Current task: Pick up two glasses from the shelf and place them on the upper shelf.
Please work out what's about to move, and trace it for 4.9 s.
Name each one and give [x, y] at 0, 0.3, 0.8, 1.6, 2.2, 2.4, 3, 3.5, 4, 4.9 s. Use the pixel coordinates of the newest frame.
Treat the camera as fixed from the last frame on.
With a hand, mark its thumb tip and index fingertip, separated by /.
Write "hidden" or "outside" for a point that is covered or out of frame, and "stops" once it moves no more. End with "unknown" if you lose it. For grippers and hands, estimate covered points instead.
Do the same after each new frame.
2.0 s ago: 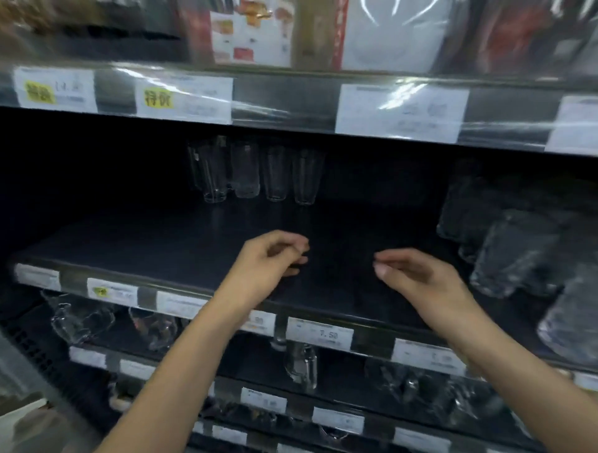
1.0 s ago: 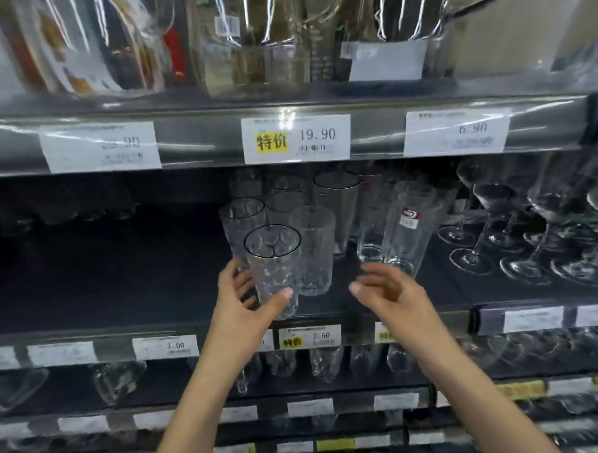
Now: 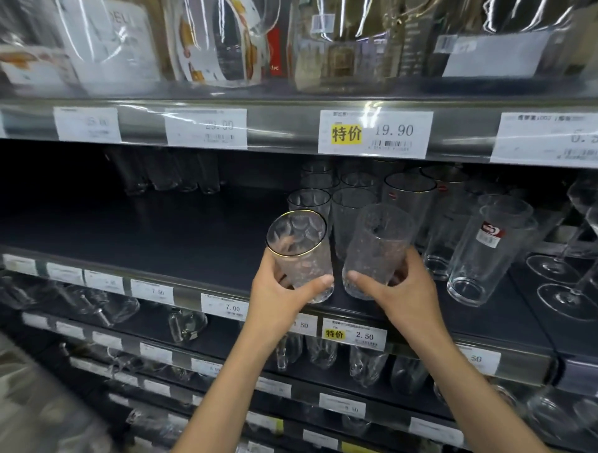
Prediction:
gold-rimmed dimpled glass: [302, 255] [244, 264] [72, 298] [73, 236] [55, 209] [59, 217] [60, 203] [67, 180] [93, 168] [101, 162]
bark-textured glass: [377, 250] [331, 258] [160, 267] [109, 218] [99, 204] [90, 211] [82, 203] [120, 189] [143, 179] [146, 177]
left hand: [335, 281]/[301, 237] [259, 280]/[236, 246] [52, 286]/[65, 272] [22, 216]/[67, 217] [42, 198]/[33, 192] [26, 202]/[59, 197] [47, 207]/[45, 191] [62, 178]/[62, 171] [91, 173]/[88, 163] [101, 165]/[97, 165]
right hand: [349, 274]/[377, 244] [303, 276]/[325, 240] [134, 271]/[163, 255] [80, 215]/[139, 210] [82, 203]/[118, 197] [67, 212]/[115, 202] [70, 215]/[94, 196] [114, 204]/[127, 189] [129, 192]/[156, 181] [133, 188]/[156, 178]

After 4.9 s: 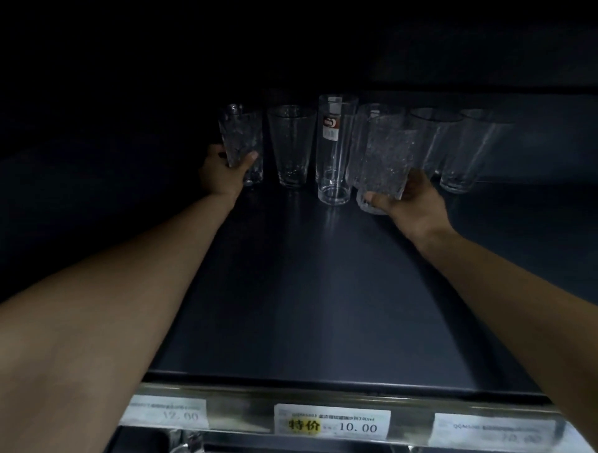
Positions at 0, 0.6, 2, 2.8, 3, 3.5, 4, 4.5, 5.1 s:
tapered glass with dark rim: [292, 146] [292, 146] [291, 149] [443, 195] [454, 186] [447, 168] [445, 169] [447, 169] [451, 169]
left hand: [253, 152]/[230, 152] [256, 158]/[230, 151] [246, 248]/[243, 218] [246, 248]/[243, 219] [244, 248]/[243, 219] [285, 269]/[296, 237] [285, 270]/[294, 237] [285, 270]/[294, 237] [312, 266]/[312, 241]
right hand: [366, 192]/[391, 171] [381, 183]/[406, 159] [278, 174]/[310, 165] [410, 227]/[442, 209] [421, 209]/[451, 195] [414, 190]/[448, 179] [413, 194]/[450, 180] [420, 193]/[445, 183] [453, 242]/[461, 228]

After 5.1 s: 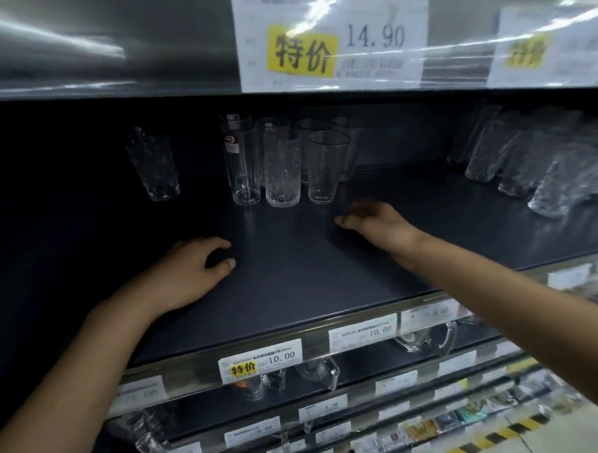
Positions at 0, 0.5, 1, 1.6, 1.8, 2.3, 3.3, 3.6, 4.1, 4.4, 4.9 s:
left hand: [234, 257]/[232, 238] [476, 263]/[495, 258] outside outside outside outside outside outside outside outside outside
right hand: [334, 218]/[340, 207] outside outside outside outside outside outside outside outside outside outside

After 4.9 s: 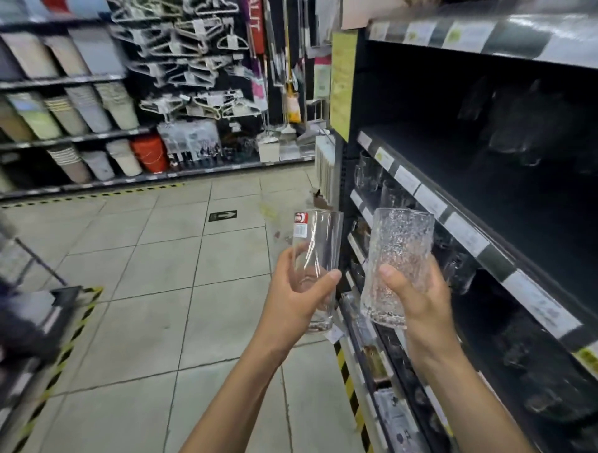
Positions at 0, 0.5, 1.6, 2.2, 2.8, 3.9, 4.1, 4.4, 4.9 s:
tall clear glass with red label: [315, 268] [326, 168] [395, 109] [419, 114] [445, 114] [464, 110] stops
bark-textured glass: [397, 266] [386, 157] [415, 116] [422, 117] [462, 124] [478, 121] [480, 121] [481, 120] [476, 117]
left hand: [339, 269]/[313, 237] [341, 172]/[327, 160] [400, 109]/[407, 114] [423, 127]/[430, 114] [450, 126]/[454, 114] [464, 122]/[469, 118] [464, 120]/[472, 115] [465, 120]/[464, 121] [465, 118]/[468, 121]
right hand: [376, 265]/[398, 230] [375, 168]/[405, 149] [415, 119]/[444, 122] [417, 128]/[455, 121] [450, 140]/[493, 130] [468, 141]/[502, 139] [469, 142]/[503, 141] [473, 143]/[506, 143] [473, 143]/[496, 139]

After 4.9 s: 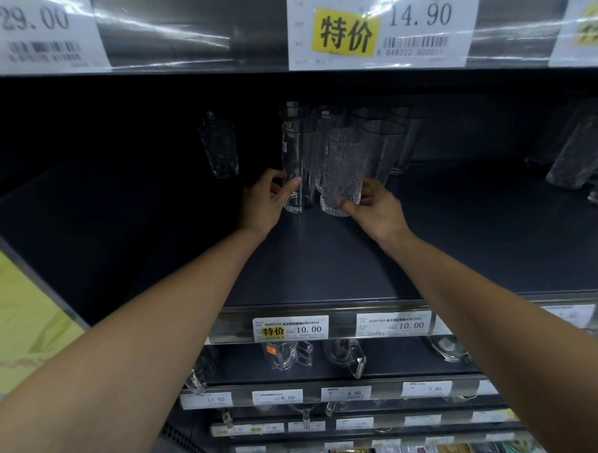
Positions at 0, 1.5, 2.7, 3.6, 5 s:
tall clear glass with red label: [298, 164] [297, 163] [330, 164] hidden hidden
left hand: [297, 177]/[286, 178] [291, 176]/[286, 177] [441, 288]/[460, 287] outside outside
right hand: [339, 201]/[350, 183] [336, 199]/[352, 185] outside outside outside

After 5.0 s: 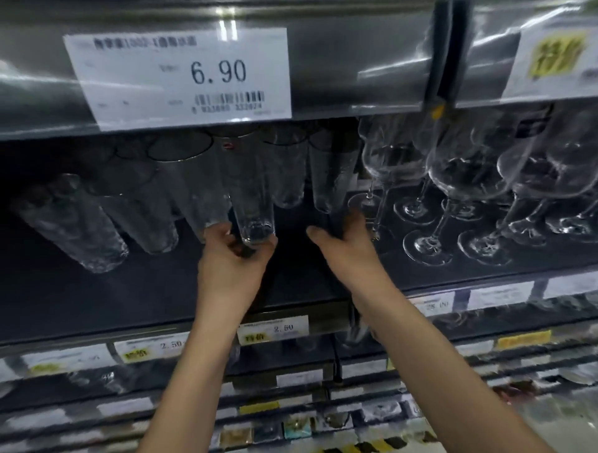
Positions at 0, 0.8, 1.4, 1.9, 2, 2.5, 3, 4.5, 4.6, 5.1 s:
clear faceted glass: [250, 201] [254, 204] [250, 222] [155, 271] [106, 321] outside hidden outside outside outside
tapered hammered glass: [333, 170] [332, 162] [314, 200] [286, 220] [238, 244] outside hidden outside outside outside
left hand: [272, 235]/[234, 222] [277, 208]/[237, 197] [281, 234]/[253, 214] [176, 269]/[154, 241] [131, 308]/[113, 271] outside unknown
right hand: [309, 228]/[328, 204] [311, 182]/[335, 174] [289, 218]/[316, 193] [257, 228]/[257, 212] [217, 250]/[215, 236] outside outside outside outside outside

